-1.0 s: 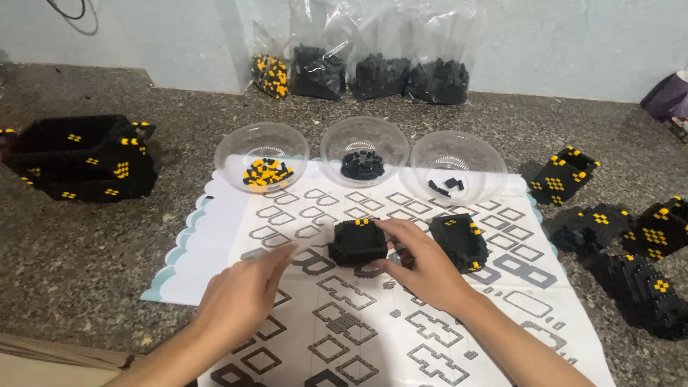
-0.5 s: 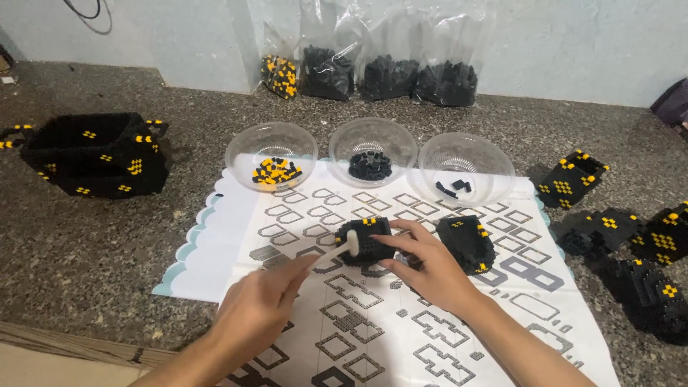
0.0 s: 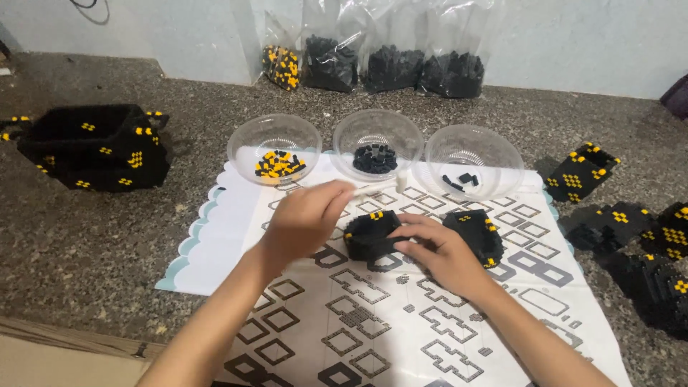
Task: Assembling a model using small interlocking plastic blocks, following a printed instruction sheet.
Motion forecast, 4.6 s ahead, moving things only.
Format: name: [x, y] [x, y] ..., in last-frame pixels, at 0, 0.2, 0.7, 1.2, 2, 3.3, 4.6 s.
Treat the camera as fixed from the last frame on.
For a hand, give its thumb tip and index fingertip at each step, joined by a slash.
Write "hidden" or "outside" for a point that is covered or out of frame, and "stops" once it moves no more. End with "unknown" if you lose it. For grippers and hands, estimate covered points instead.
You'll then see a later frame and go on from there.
small black block assembly with yellow accents: [373, 235] [370, 245] [367, 243] [376, 239] [412, 217] [403, 210] [387, 224]
small white plastic hammer: [382, 187] [389, 198] [366, 201] [371, 188] [371, 188] hidden [363, 193]
left hand: [359, 193]/[356, 190] [371, 200]/[370, 196] [364, 196]/[369, 192] [377, 215]/[388, 207] [395, 254]/[398, 207] [370, 210]/[383, 189] [346, 190]/[353, 182]
right hand: [399, 244]/[391, 230] [402, 243]/[385, 238] [398, 239]/[379, 228] [386, 263]/[391, 210] [410, 239]/[433, 205] [405, 240]/[413, 225] [401, 248]/[397, 242]

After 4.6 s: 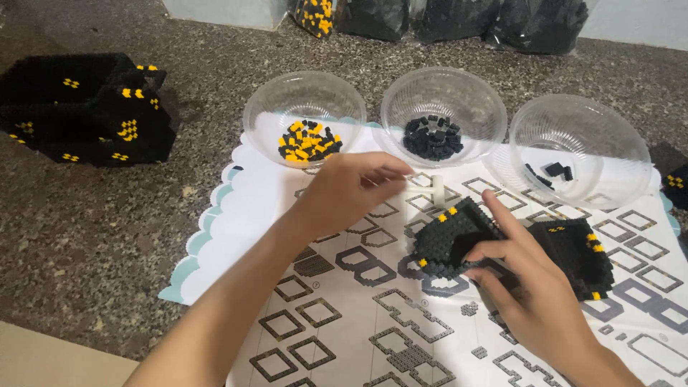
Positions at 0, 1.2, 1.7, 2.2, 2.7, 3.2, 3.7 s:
left hand: [403, 187]/[412, 177] [436, 203]/[448, 187] [442, 207]/[449, 194] [444, 211]/[456, 189] stops
right hand: [474, 273]/[470, 265] [495, 259]/[491, 205] [504, 257]/[494, 198] [500, 261]/[500, 195] [498, 261]/[500, 197] [500, 267]/[500, 202] [496, 270]/[493, 208]

